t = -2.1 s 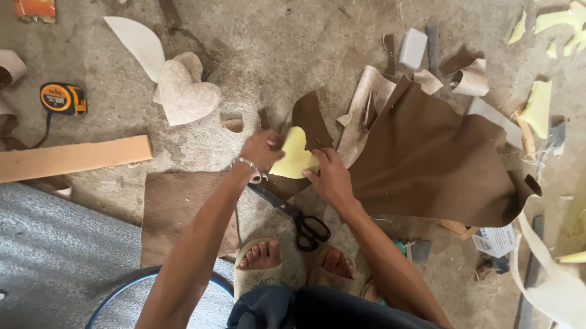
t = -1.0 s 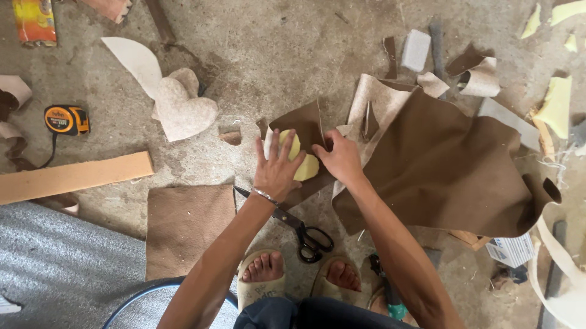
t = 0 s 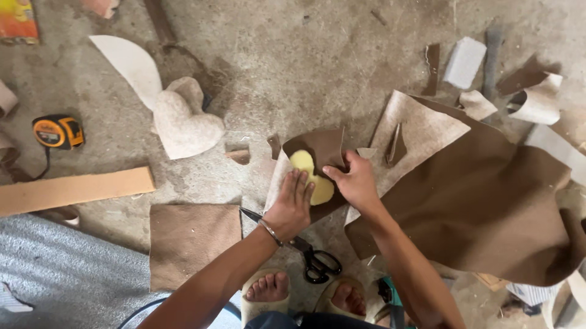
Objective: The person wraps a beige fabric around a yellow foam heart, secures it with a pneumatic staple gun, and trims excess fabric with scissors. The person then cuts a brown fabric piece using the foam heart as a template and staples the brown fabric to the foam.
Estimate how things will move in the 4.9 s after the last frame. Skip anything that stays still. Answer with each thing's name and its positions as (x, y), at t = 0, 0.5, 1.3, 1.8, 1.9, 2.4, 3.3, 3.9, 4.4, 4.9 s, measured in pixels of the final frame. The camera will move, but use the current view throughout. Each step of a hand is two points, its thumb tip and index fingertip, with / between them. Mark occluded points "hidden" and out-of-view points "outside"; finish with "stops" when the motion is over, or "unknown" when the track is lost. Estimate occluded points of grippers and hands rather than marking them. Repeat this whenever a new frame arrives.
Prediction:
yellow foam heart with wooden backing: (309, 180) (318, 190) (307, 192) (309, 193) (311, 189) (202, 236) (316, 204) (321, 207) (321, 202) (320, 200)
small brown fabric piece with beige backing: (312, 169) (326, 174) (374, 195) (366, 196) (397, 208) (321, 233) (314, 206) (314, 206) (315, 204) (319, 204)
left hand: (303, 206)/(308, 182) (315, 182)/(316, 152) (292, 191)/(291, 180) (308, 193)/(290, 163) (307, 202)/(291, 166) (182, 227)/(199, 194) (306, 204)/(302, 186) (308, 204)/(309, 184) (311, 198)/(284, 153) (306, 191)/(293, 182)
right hand: (325, 167)/(331, 159) (334, 157)/(338, 148) (359, 210)/(356, 202) (373, 218)/(369, 206) (423, 219)/(413, 202) (357, 193)/(350, 174) (354, 179)/(353, 172) (333, 179)/(339, 170) (343, 184)/(346, 169) (331, 211)/(353, 205)

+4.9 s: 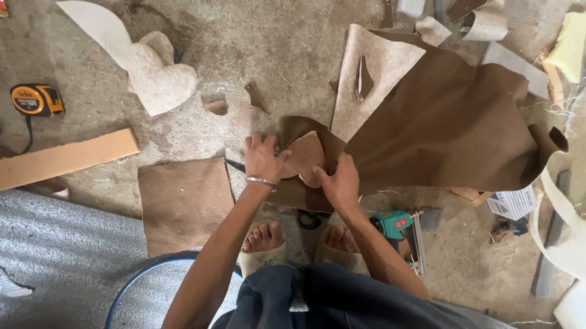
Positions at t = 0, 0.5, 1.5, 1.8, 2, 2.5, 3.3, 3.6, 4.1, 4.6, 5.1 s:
small brown fabric piece with beige backing: (304, 166) (311, 168) (312, 159) (315, 157) (320, 162) (313, 168) (316, 167) (320, 165) (320, 164) (313, 168) (344, 185)
teal pneumatic staple gun: (399, 235) (399, 235) (399, 235) (399, 235) (399, 235) (399, 235) (399, 233) (403, 227) (353, 201) (372, 209) (384, 224)
left hand: (290, 153)/(276, 145) (293, 159)/(288, 150) (303, 190)/(299, 161) (311, 192)/(308, 165) (322, 189)/(311, 168) (319, 182)/(304, 161) (317, 180)/(307, 158) (319, 180)/(314, 153) (306, 189)/(313, 152) (311, 184)/(299, 149) (331, 191)/(332, 163)
right hand: (315, 168)/(335, 159) (317, 168)/(329, 149) (327, 156)/(321, 156) (329, 142)/(314, 152) (333, 142)/(324, 161) (328, 154)/(316, 171) (381, 247)/(405, 233) (388, 243)/(408, 228) (352, 220)/(357, 209) (367, 228)/(383, 208) (350, 193)/(344, 174)

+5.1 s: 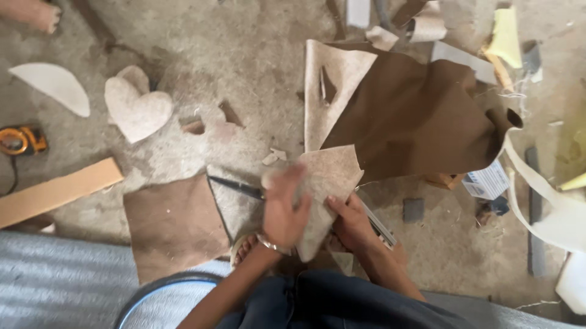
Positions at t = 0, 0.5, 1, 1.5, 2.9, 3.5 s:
small brown fabric piece with beige backing: (325, 190) (311, 203) (309, 197) (304, 215) (310, 186) (339, 189)
left hand: (312, 195)/(308, 169) (297, 175)/(283, 174) (296, 169)/(277, 174) (292, 170)/(287, 181) (299, 178)/(301, 194) (334, 186)/(327, 200)
right hand: (331, 196)/(324, 180) (320, 215)/(308, 191) (312, 204)/(307, 193) (320, 216)/(312, 209) (316, 185)/(313, 168) (375, 247)/(389, 239)

